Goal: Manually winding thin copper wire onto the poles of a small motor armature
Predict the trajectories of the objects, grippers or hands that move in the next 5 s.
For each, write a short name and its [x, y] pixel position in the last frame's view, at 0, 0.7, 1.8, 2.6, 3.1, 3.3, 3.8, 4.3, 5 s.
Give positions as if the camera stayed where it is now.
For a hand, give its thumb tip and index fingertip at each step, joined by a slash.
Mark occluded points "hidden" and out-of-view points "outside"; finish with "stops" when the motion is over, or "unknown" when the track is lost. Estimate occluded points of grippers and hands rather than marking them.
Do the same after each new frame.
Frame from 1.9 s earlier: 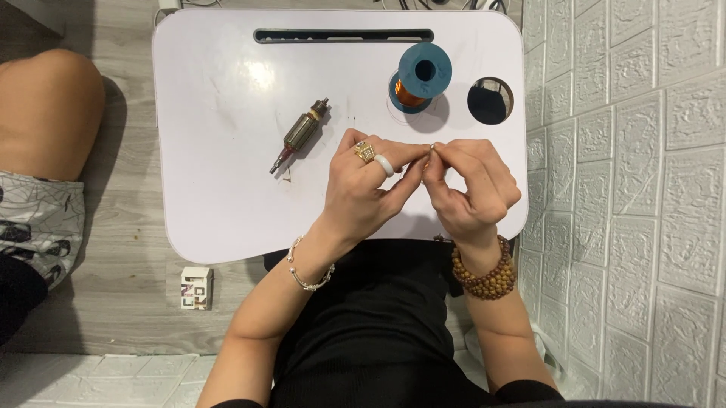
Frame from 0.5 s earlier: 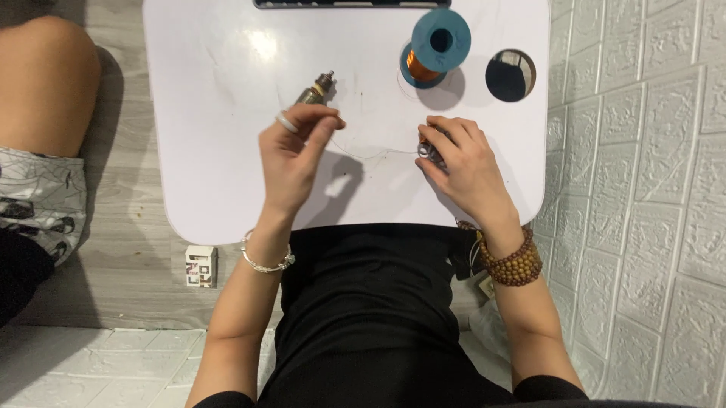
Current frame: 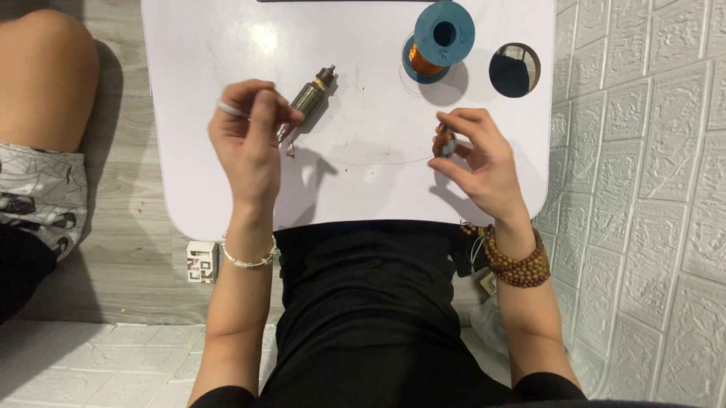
flower-shaped metal core wound with copper: [444, 142] [435, 146] [443, 154] [452, 133] [449, 145] [445, 143] [444, 143] [449, 161] [460, 138]
thin copper wire strand: [369, 163] [338, 138] [337, 158] [361, 152] [374, 149] hidden hidden hidden [430, 173]
left hand: [267, 94]/[273, 87] [220, 104]/[223, 97] [190, 128]/[189, 127] [182, 128]/[181, 131] [254, 203]/[232, 177] [432, 180]/[444, 156] [424, 151]/[421, 152] [407, 168]/[404, 168] [420, 137]/[427, 130]
right hand: [425, 162]/[437, 114] [436, 145]/[428, 138] [458, 149]/[457, 140] [428, 149]/[432, 139] [426, 153]/[427, 148] [429, 157]/[429, 153] [429, 160]/[425, 155] [430, 167]/[429, 164] [439, 147]/[438, 145]

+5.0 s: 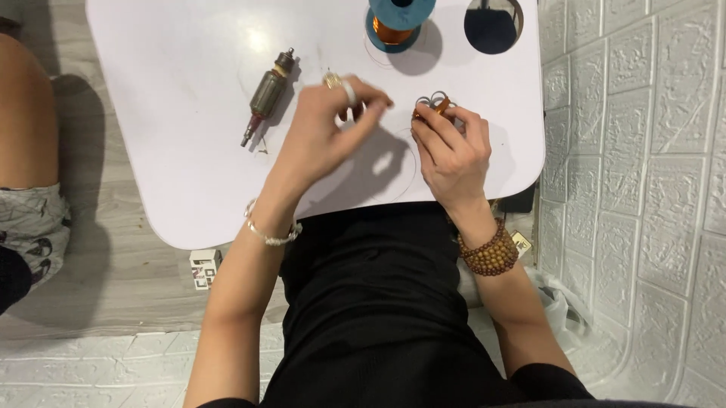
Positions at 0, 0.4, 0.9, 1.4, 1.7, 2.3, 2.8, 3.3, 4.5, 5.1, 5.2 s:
thin copper wire strand: [406, 153] [404, 147] [401, 141] [399, 134] [393, 133] [377, 139] [368, 144] [354, 144] [302, 146] [305, 143] [305, 134]
left hand: [383, 114]/[389, 105] [413, 133]/[401, 130] [411, 132]/[397, 126] [380, 139]/[376, 132] [368, 143]/[366, 140] [334, 161]/[329, 156] [319, 166]/[312, 165] [292, 165]/[286, 165] [197, 176]/[190, 169] [192, 182]/[185, 180] [211, 185]/[203, 181]

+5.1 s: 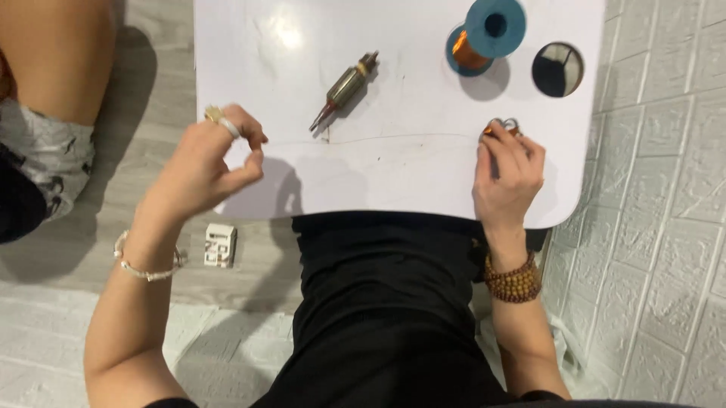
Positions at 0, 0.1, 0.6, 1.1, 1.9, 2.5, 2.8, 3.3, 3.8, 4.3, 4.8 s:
flower-shaped metal core wound with copper: [501, 134] [502, 129] [499, 134] [487, 141] stops
thin copper wire strand: [374, 137] [383, 128] [391, 100] [399, 111] [373, 164] [376, 174] [373, 171] [371, 169] [367, 165] [379, 157] [375, 156]
left hand: [263, 153]/[259, 150] [282, 159]/[278, 154] [319, 158]/[318, 157] [343, 186]/[337, 174] [368, 172]/[369, 154] [370, 173]/[367, 173] [368, 174]/[365, 174] [359, 166]/[352, 168] [339, 163]/[337, 146] [370, 157]/[379, 145] [370, 150]/[374, 146]
right hand: [478, 140]/[483, 135] [470, 145]/[484, 132] [477, 148]/[490, 129] [357, 174]/[355, 169] [374, 165]/[372, 166] [379, 163]/[381, 167] [380, 169]/[378, 172] [388, 158]/[383, 165] [388, 158]/[383, 163] [385, 151]/[377, 158] [372, 162]/[365, 168]

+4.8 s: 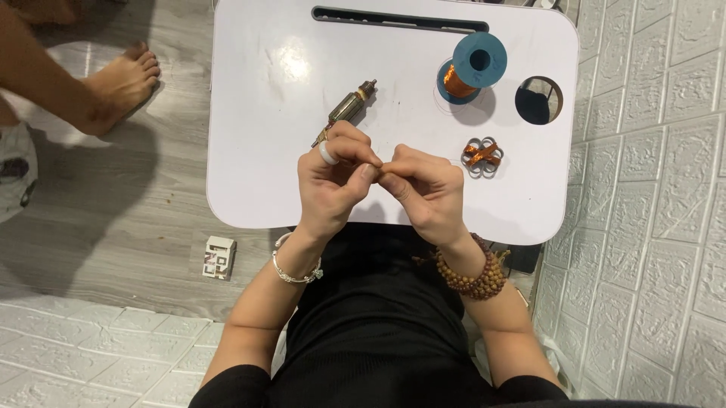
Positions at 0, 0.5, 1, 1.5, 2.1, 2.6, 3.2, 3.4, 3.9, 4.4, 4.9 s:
thin copper wire strand: [380, 170] [373, 169] [371, 161] [365, 158] [387, 145] [380, 150] [404, 169] [415, 169] [417, 172] [422, 173] [433, 168]
left hand: [375, 165]/[379, 161] [365, 158]/[370, 156] [363, 146]/[367, 147] [350, 135]/[358, 137] [376, 149]/[387, 133] [369, 130]/[378, 130] [388, 152]/[395, 153] [404, 168]/[410, 169] [408, 170]/[413, 170] [418, 177]/[422, 170] [420, 179]/[427, 172]
right hand: [377, 175]/[370, 180] [377, 179]/[368, 187] [378, 177]/[367, 184] [372, 176]/[360, 180] [389, 158]/[376, 161] [380, 167]/[370, 170] [410, 175]/[408, 146] [420, 168]/[420, 159] [417, 168]/[421, 161] [424, 162]/[428, 167] [438, 160]/[439, 164]

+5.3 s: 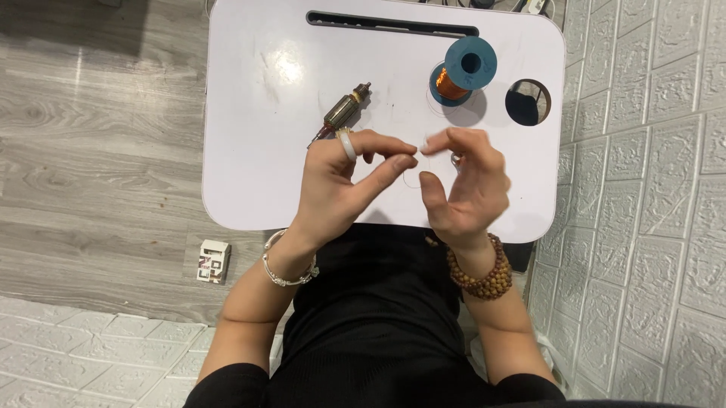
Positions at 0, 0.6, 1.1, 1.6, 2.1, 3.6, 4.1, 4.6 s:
small motor armature: [341, 111] [341, 111] [341, 111] [341, 111] [345, 110] [355, 179] [357, 180] [368, 188]
thin copper wire strand: [408, 178] [396, 154] [396, 147] [397, 139] [414, 119] [403, 182] [402, 189] [404, 193]
left hand: [411, 162]/[416, 152] [388, 135]/[393, 124] [376, 132]/[377, 121] [396, 149]/[396, 128] [356, 125]/[340, 99] [398, 181]/[392, 180] [393, 189]/[394, 187] [395, 192]/[397, 196]
right hand: [417, 168]/[432, 144] [405, 159]/[400, 155] [397, 164]/[398, 159] [391, 146]/[394, 138] [422, 132]/[421, 123] [406, 181]/[405, 178] [403, 190]/[406, 188] [404, 188]/[407, 190]

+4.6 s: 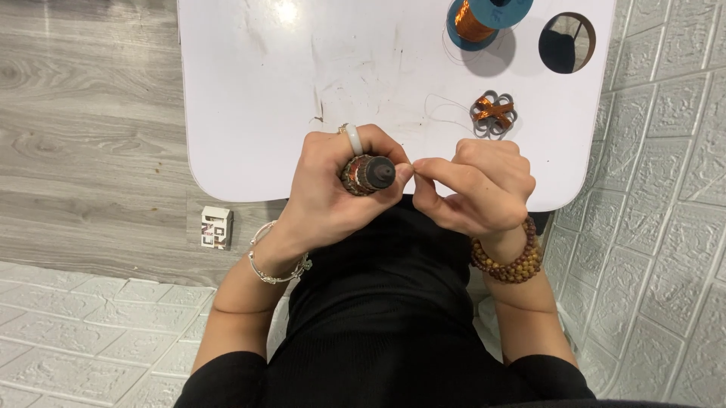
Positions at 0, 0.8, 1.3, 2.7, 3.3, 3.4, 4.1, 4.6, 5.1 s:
small motor armature: [364, 175] [371, 186] [362, 184] [373, 202] [376, 207] [377, 207] [372, 205] [375, 205] [369, 194]
thin copper wire strand: [413, 167] [422, 178] [412, 141] [404, 178] [409, 165] [409, 165] [405, 162] stops
left hand: [402, 166]/[405, 172] [412, 180]/[410, 177] [408, 183]/[408, 169] [402, 172]/[396, 177] [401, 162]/[397, 164] [402, 160]/[398, 165] [393, 150]/[388, 157] [399, 163]/[394, 160] [397, 159]/[392, 160]
right hand: [413, 160]/[416, 163] [418, 177]/[425, 179] [421, 182]/[427, 179] [416, 171]/[410, 177] [423, 167]/[415, 167] [424, 165]/[416, 164] [403, 167]/[405, 149] [405, 154]/[407, 157] [406, 152]/[405, 158]

